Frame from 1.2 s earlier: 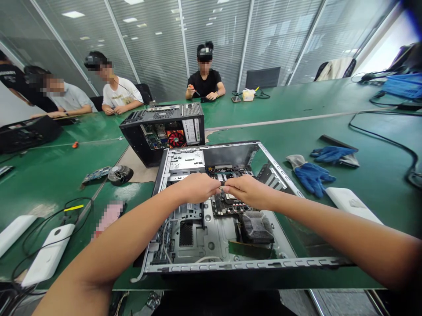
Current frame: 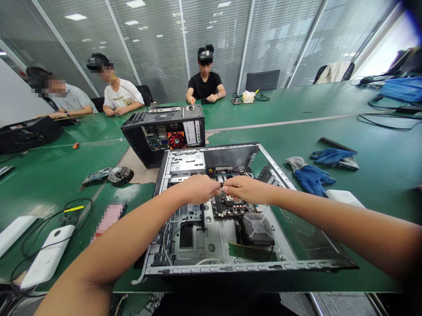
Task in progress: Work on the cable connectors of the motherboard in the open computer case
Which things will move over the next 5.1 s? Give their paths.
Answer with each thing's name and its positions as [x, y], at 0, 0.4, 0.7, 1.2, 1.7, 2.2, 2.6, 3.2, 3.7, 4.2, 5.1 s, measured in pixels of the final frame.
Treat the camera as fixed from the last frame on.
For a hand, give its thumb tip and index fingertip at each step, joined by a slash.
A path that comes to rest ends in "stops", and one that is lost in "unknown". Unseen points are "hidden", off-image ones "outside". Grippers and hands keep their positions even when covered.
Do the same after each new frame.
left hand: [219, 192]/[212, 194] [219, 191]/[209, 196] [218, 193]/[209, 197] [223, 186]/[211, 191] [223, 181]/[213, 189] [225, 185]/[209, 191] [224, 190]/[212, 197] [222, 191]/[212, 195] [218, 192]/[212, 194] stops
right hand: [224, 190]/[232, 198] [221, 186]/[224, 192] [224, 188]/[224, 188] [226, 181]/[220, 183] [221, 182]/[214, 175] [222, 185]/[223, 183] [224, 186]/[231, 189] [223, 188]/[229, 191] [227, 192]/[229, 192] [223, 198]/[230, 201] [219, 189]/[226, 200]

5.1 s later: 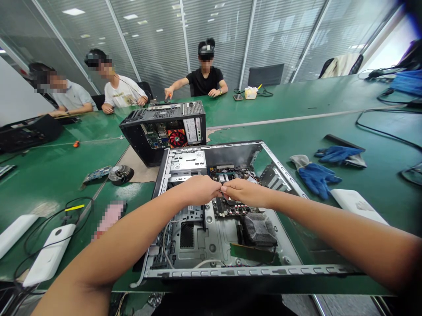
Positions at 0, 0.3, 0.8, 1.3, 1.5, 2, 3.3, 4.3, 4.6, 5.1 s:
left hand: [219, 193]/[213, 195] [219, 192]/[214, 194] [222, 195]/[213, 198] [222, 189]/[220, 200] [221, 195]/[217, 204] [217, 193]/[212, 201] [216, 192]/[209, 197] stops
right hand: [220, 189]/[228, 201] [219, 190]/[228, 200] [219, 188]/[225, 195] [223, 189]/[224, 192] [222, 190]/[225, 192] [221, 189]/[229, 197] [222, 194]/[227, 196] stops

